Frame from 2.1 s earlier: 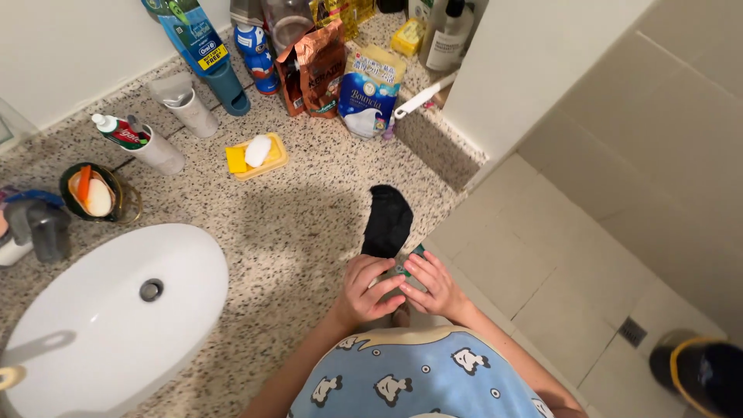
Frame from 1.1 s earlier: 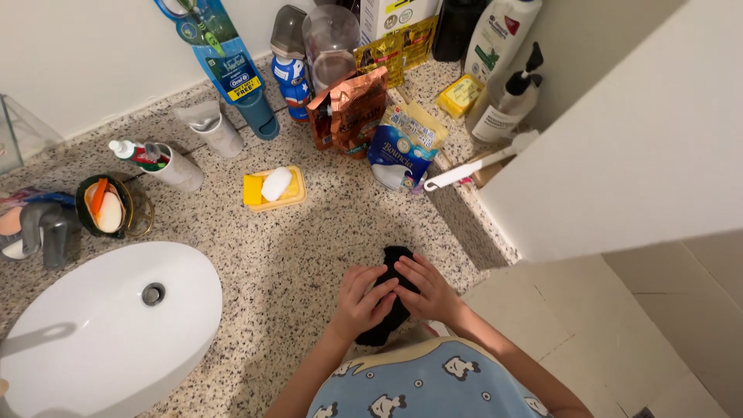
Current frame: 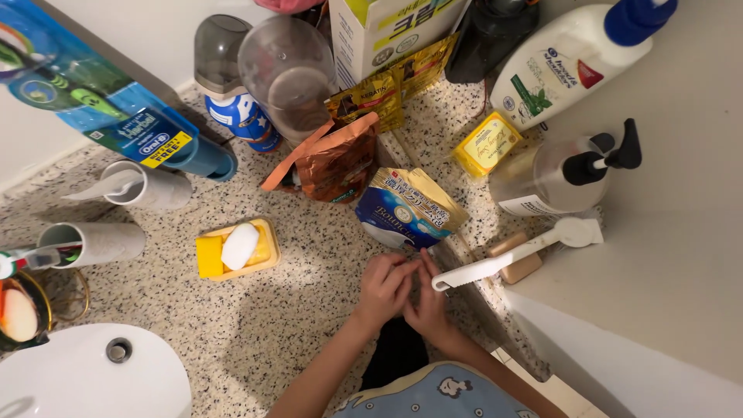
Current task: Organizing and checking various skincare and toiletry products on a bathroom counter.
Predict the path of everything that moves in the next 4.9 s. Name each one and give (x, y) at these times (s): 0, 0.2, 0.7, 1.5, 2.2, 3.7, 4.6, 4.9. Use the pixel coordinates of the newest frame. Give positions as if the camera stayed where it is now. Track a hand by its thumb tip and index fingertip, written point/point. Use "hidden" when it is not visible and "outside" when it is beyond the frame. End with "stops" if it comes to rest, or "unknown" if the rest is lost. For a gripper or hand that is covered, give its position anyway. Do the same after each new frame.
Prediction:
blue and gold Bouncia refill pouch: (409, 211) (409, 211) (426, 218) (412, 253) (312, 384) outside outside outside
left hand: (409, 271)/(414, 261) (399, 256)/(403, 245) (399, 221)/(386, 195) (368, 237)/(367, 236) outside outside outside outside
right hand: (403, 289)/(421, 258) (407, 283)/(426, 257) (411, 288)/(436, 263) (405, 308)/(430, 288) (351, 385)/(346, 373) outside outside outside

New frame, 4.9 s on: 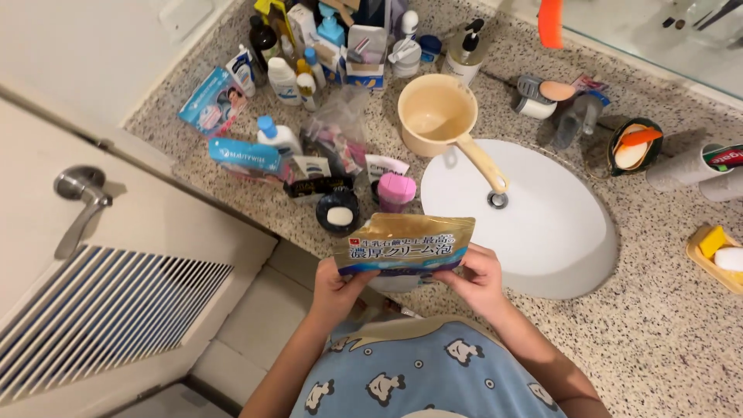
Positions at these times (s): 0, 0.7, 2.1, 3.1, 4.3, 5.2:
blue and gold Bouncia refill pouch: (404, 247) (417, 146) (407, 171) (411, 137) (414, 145) (414, 145)
left hand: (375, 271)/(378, 263) (374, 151)/(376, 138) (387, 166)/(392, 148) (404, 142)/(406, 120) (425, 290)/(456, 251) outside
right hand: (436, 274)/(435, 263) (436, 169)/(440, 158) (426, 174)/(424, 166) (411, 149)/(418, 117) (439, 274)/(467, 259) outside

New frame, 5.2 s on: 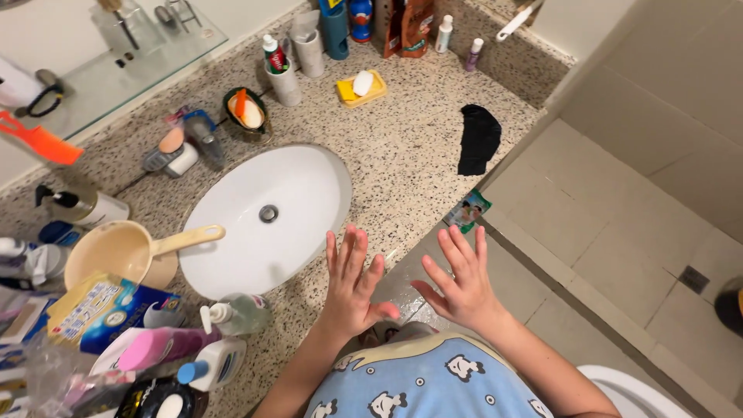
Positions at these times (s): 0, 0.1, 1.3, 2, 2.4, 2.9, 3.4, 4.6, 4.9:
small purple bottle with white cap: (474, 53) (474, 53) (474, 53) (474, 53) (474, 53) (474, 53) (466, 59) (427, 60) (428, 60)
left hand: (398, 318)/(381, 257) (406, 313)/(390, 251) (520, 137)/(505, 86) (505, 49)/(480, 13) (497, 14)/outside (451, 33)/(448, 11) (463, 35)/(462, 27) (439, 34)/(429, 24) (438, 34)/(429, 26)
right hand: (413, 285)/(423, 257) (421, 281)/(431, 253) (515, 136)/(527, 98) (487, 71)/(489, 33) (468, 44)/(467, 10) (468, 42)/(461, 15) (466, 54)/(458, 34) (440, 30)/(442, 6) (439, 31)/(443, 7)

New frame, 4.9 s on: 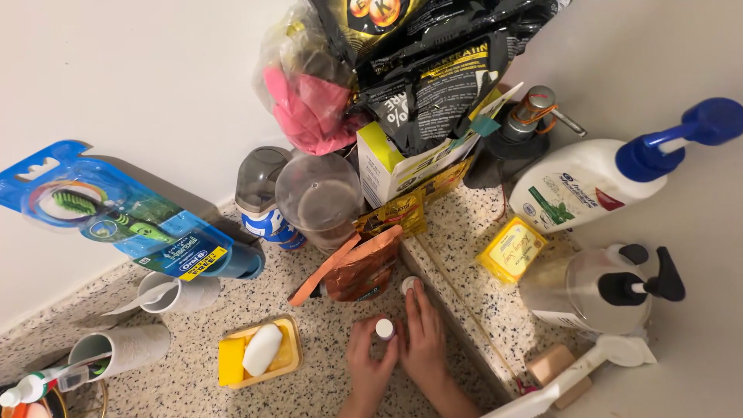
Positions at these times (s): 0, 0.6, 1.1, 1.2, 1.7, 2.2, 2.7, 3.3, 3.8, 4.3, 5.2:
small purple bottle with white cap: (382, 333) (382, 332) outside outside outside outside outside outside outside outside outside
small white bottle with light blue label: (410, 286) (410, 302) (379, 415) outside outside outside outside outside outside outside outside
left hand: (393, 335)/(382, 320) (393, 336)/(383, 320) outside outside outside outside outside outside outside outside outside
right hand: (400, 320)/(413, 290) (407, 325)/(401, 303) outside/(379, 402) outside outside outside outside outside outside outside outside

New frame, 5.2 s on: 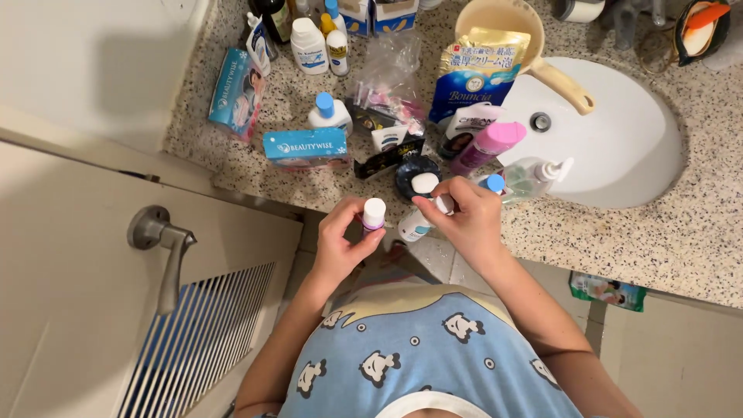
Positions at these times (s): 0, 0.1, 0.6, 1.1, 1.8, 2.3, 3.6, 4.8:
small purple bottle with white cap: (373, 216) (367, 210) (359, 181) (373, 173) (381, 134) (371, 57) (376, 61) hidden
small white bottle with light blue label: (421, 219) (412, 213) hidden hidden (377, 190) stops
left hand: (382, 228)/(374, 207) (376, 220)/(367, 199) (364, 184)/(357, 166) (375, 171)/(372, 151) (382, 124)/(382, 91) (376, 28)/(369, 4) (379, 34)/(379, 11) (372, 125)/(366, 114)
right hand: (418, 200)/(440, 196) (408, 195)/(429, 193) (372, 191)/(389, 186) (373, 203)/(383, 193) (417, 129)/(425, 110) (423, 33)/(426, 23) (412, 75)/(400, 68) (417, 86)/(399, 46)

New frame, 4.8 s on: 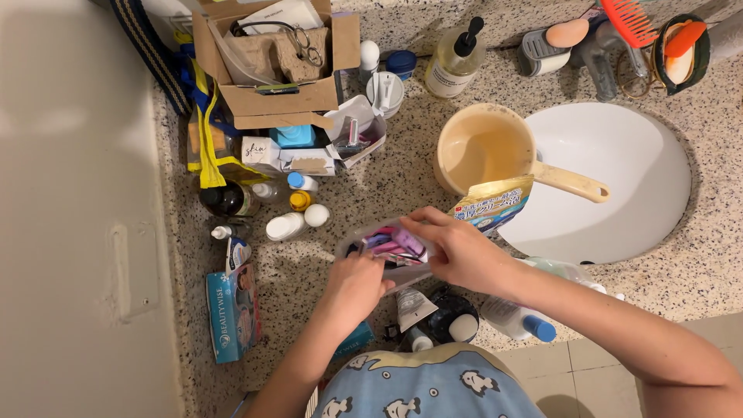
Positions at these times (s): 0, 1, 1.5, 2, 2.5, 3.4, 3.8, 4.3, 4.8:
small white bottle with light blue label: (418, 340) (418, 340) (418, 340) (427, 361) (436, 382) outside outside outside outside
clear plastic bag of toiletries: (389, 250) (382, 225) (387, 232) stops
left hand: (390, 284)/(376, 269) (395, 288)/(395, 273) (446, 366)/(445, 352) (461, 412)/(461, 393) (437, 397)/(443, 378) outside outside outside outside
right hand: (439, 258)/(400, 221) (415, 292)/(407, 271) (476, 372)/(476, 356) (477, 399)/(471, 386) (469, 391)/(459, 381) outside outside outside outside

